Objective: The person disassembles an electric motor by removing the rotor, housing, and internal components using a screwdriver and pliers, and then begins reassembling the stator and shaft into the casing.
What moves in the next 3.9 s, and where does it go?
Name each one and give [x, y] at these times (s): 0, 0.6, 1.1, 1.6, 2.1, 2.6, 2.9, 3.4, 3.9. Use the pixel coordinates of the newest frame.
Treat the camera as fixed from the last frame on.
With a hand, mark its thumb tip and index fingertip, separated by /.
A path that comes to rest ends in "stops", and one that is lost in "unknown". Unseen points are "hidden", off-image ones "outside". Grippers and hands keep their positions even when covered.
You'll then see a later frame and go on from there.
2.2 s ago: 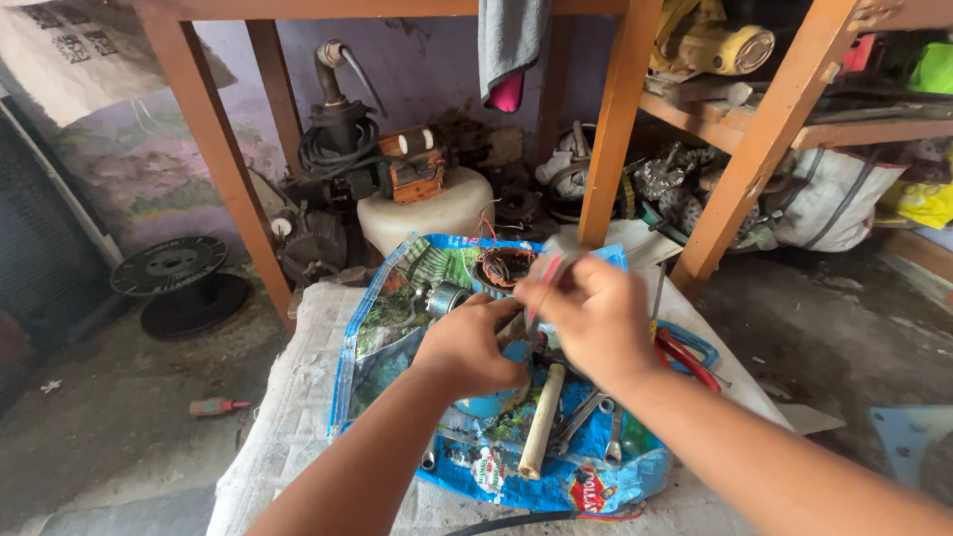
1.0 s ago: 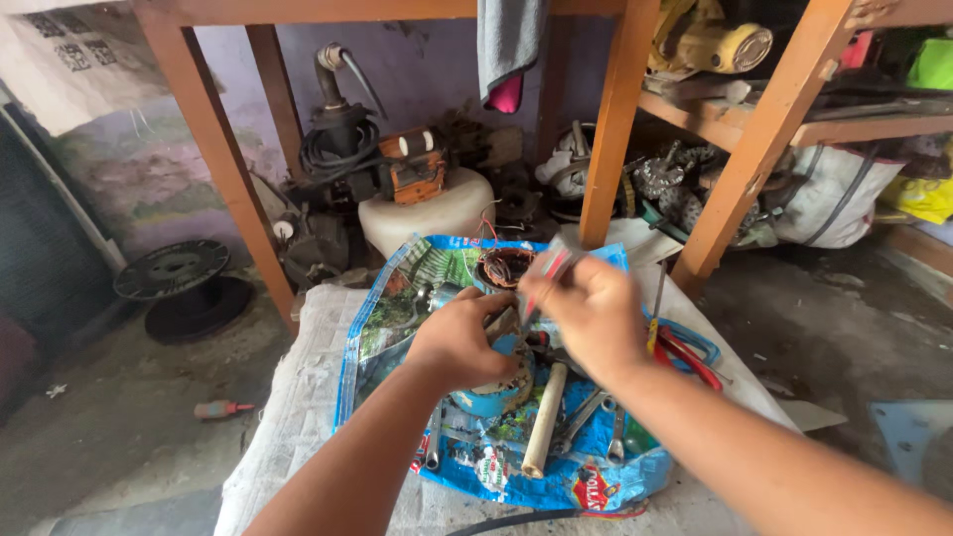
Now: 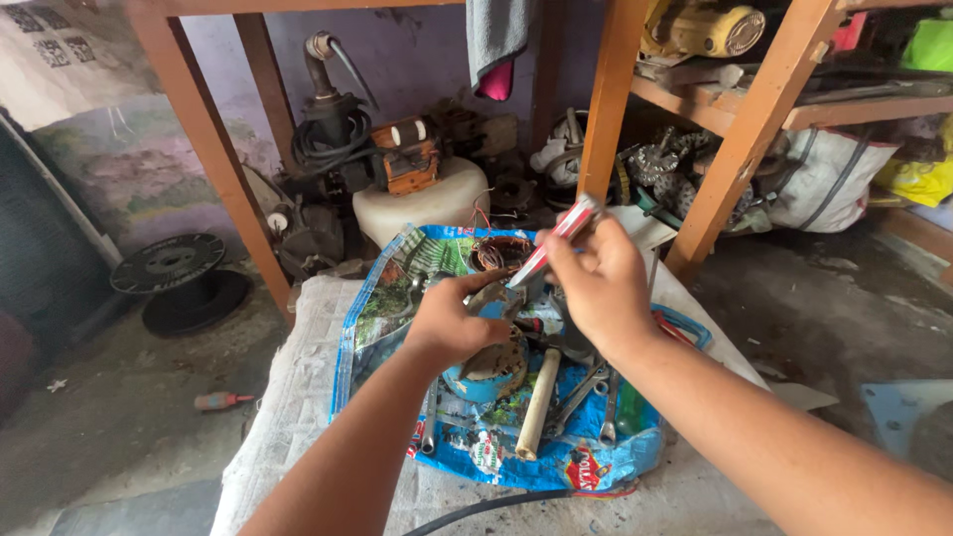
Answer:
red and silver screwdriver: [551, 244] [541, 267] [512, 274] [497, 298] [485, 282] [497, 254] [482, 305] [493, 283] [503, 259]
round blue and grey motor end cover: [490, 301] [486, 317] [477, 336] [475, 342] [477, 342] [475, 342] stops
left hand: [500, 332]/[501, 276] [512, 366]/[484, 262] [473, 277]/[477, 276] [487, 283]/[475, 279] [474, 283]/[472, 278] [478, 279]/[473, 284] stops
right hand: [553, 241]/[560, 225] [530, 268]/[540, 246] [512, 285]/[507, 258] [491, 315]/[496, 299] [482, 303]/[485, 287] [490, 280]/[495, 267] [479, 325]/[487, 310] [481, 308]/[491, 282] [490, 280]/[503, 247]

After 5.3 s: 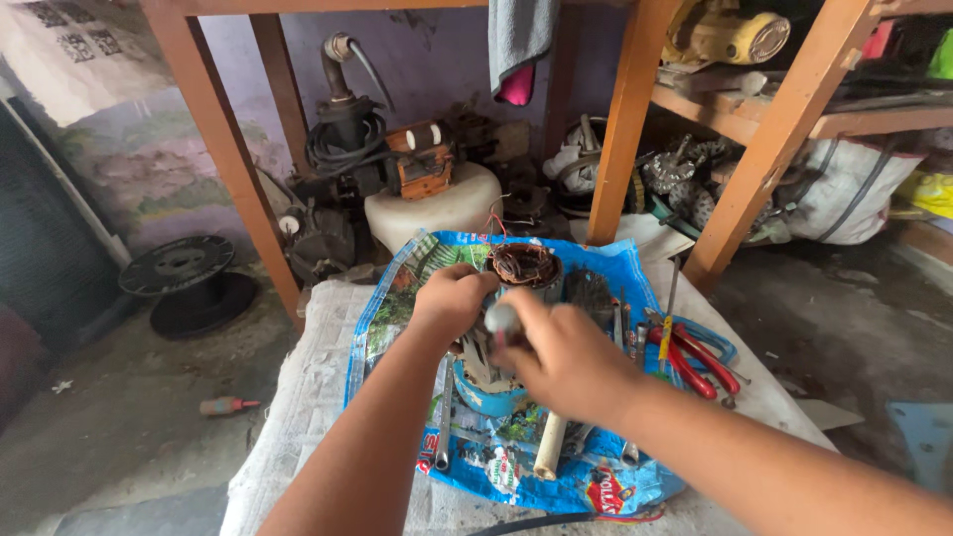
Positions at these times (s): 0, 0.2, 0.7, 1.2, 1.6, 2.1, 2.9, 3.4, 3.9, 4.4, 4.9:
red and silver screwdriver: [500, 331] [513, 284] [519, 268] [517, 286] [520, 294] [509, 353] [588, 310] [584, 323] [562, 272] [554, 286] [568, 267]
round blue and grey motor end cover: [476, 350] [489, 347] [488, 345] [489, 347] [490, 343] [480, 338] [497, 339] [500, 334] [499, 336] [505, 345] [507, 341]
left hand: [492, 277]/[487, 280] [494, 276]/[487, 275] [498, 275]/[488, 284] [495, 276]/[489, 279] [495, 278]/[490, 282] [498, 267]/[493, 270] [517, 306]/[492, 289] [498, 265]/[474, 299] [497, 271]/[482, 295] stops
right hand: [494, 340]/[496, 295] [500, 308]/[512, 274] [505, 299]/[516, 260] [502, 311]/[510, 277] [509, 320]/[514, 281] [503, 370]/[505, 330] [575, 317]/[588, 290] [561, 347]/[574, 336] [533, 288]/[552, 277] [523, 301]/[548, 287] [536, 279]/[555, 267]

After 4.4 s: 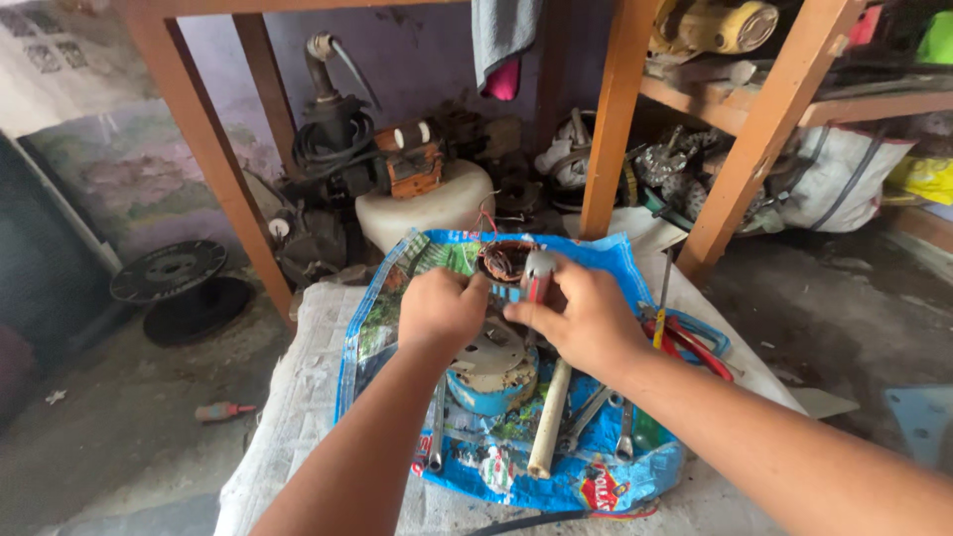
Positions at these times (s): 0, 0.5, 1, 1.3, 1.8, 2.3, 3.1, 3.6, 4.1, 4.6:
red and silver screwdriver: [535, 289] [548, 273] [589, 364] [583, 382] stops
red-handled cutting pliers: [686, 345] [686, 345] [686, 345] [686, 345] hidden hidden [660, 334] [687, 324] [664, 319] [578, 248]
green-handled screwdriver with yellow band: [658, 329] [658, 329] [658, 329] [658, 329] [678, 377] [682, 328] [644, 411] stops
right hand: [506, 305]/[530, 290] [518, 283]/[536, 269] [560, 365]/[589, 363] [629, 335]/[643, 317] [650, 360]/[647, 338] [617, 371]/[626, 347] [674, 366]/[683, 335] [720, 338]/[738, 332] [691, 332]/[695, 325] [611, 321]/[595, 278]

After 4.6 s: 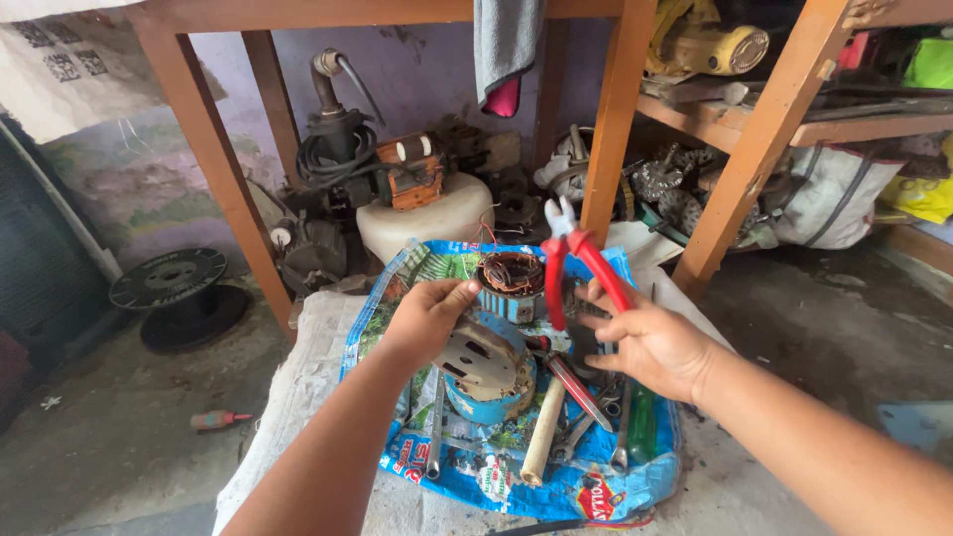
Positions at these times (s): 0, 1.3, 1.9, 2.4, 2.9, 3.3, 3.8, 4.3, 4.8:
round blue and grey motor end cover: [482, 351] [472, 357] [476, 366] [472, 369] [476, 365] stops
red-handled cutting pliers: [575, 261] [543, 358] [549, 366] [541, 363] [541, 370] [539, 364] [537, 387] [515, 347] [505, 365]
left hand: [475, 284]/[476, 301] [483, 283]/[473, 291] [502, 320]/[489, 313] [496, 318]/[494, 312] [504, 292]/[497, 297] [500, 307]/[499, 301] [495, 308]/[496, 301] [495, 290]/[495, 308] [484, 275]/[496, 309]
right hand: [608, 332]/[593, 290] [580, 383]/[542, 379] [601, 419]/[573, 405] [590, 400]/[560, 396] [579, 420]/[543, 410] [592, 397]/[549, 389] [581, 411]/[543, 384] [579, 367]/[536, 351] [581, 382]/[569, 372]

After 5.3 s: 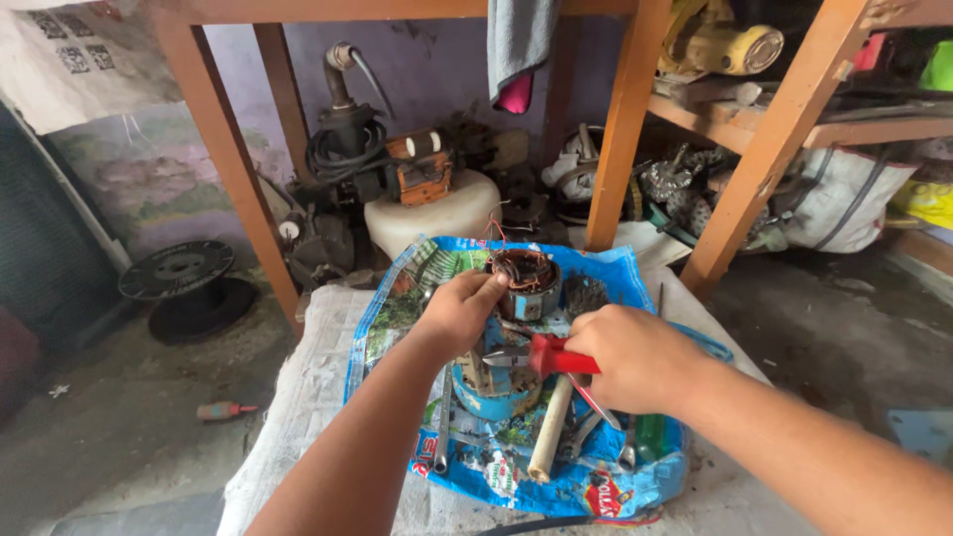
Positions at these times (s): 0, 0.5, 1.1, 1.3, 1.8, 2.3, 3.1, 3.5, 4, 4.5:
red and silver screwdriver: [591, 398] [591, 398] [591, 398] [591, 398] [591, 398] [591, 398] [582, 362] [566, 289] [545, 284] [538, 268]
red-handled cutting pliers: [551, 356] [550, 352] [574, 290] [561, 399] [566, 354] [615, 324] hidden hidden hidden hidden
left hand: [503, 276]/[501, 291] [503, 278]/[500, 304] [500, 272]/[497, 297] [499, 270]/[499, 301] [498, 271]/[500, 301] [502, 271]/[501, 299] [496, 273]/[491, 275] [498, 271]/[483, 274] [496, 277]/[491, 277] [495, 277]/[492, 282]
right hand: [597, 376]/[581, 368] [595, 383]/[549, 363] [603, 335]/[571, 336] [603, 395]/[576, 387] [600, 371]/[571, 366] [650, 358]/[626, 335] [576, 375]/[570, 348] [545, 303]/[534, 279] [519, 312]/[522, 286] [514, 311]/[517, 290]

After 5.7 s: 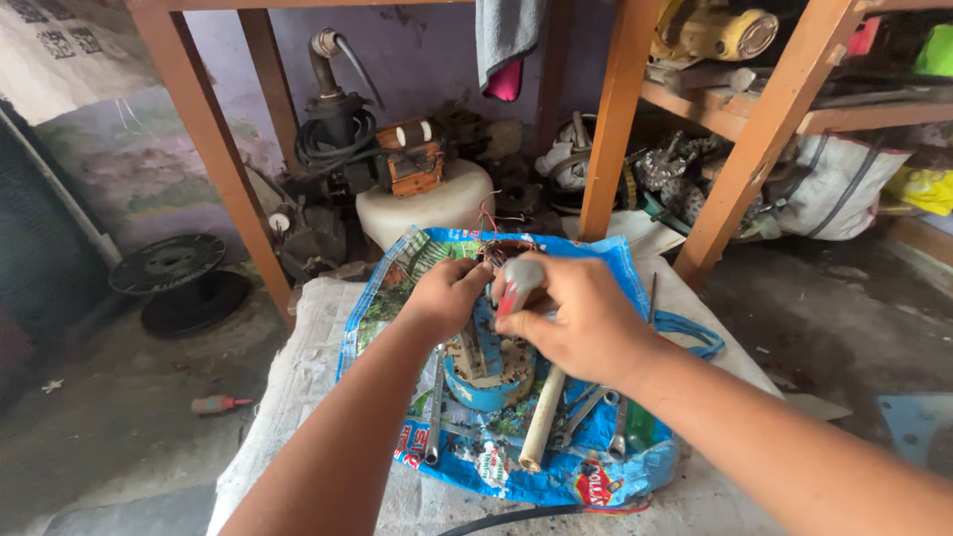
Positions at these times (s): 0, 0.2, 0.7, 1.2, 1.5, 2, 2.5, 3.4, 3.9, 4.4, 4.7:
red and silver screwdriver: [514, 293] [513, 275] [531, 295] [528, 319] [538, 299] [535, 288] [497, 290] [485, 330] [518, 275] [517, 304] [523, 313]
left hand: [486, 267]/[482, 273] [485, 265]/[481, 269] [484, 261]/[468, 262] [494, 405]/[451, 260] [486, 358]/[454, 274] [474, 296]/[467, 275] [476, 275]/[490, 272] [479, 266]/[480, 269] [483, 265]/[484, 269] [481, 261]/[476, 268] [476, 260]/[472, 267]
right hand: [500, 320]/[503, 295] [497, 321]/[504, 296] [511, 325]/[518, 299] [511, 347]/[516, 320] [517, 327]/[520, 301] [516, 318]/[522, 271] [488, 319]/[493, 278] [489, 352]/[491, 313] [503, 312]/[512, 281] [502, 339]/[505, 307] [511, 349]/[512, 316]

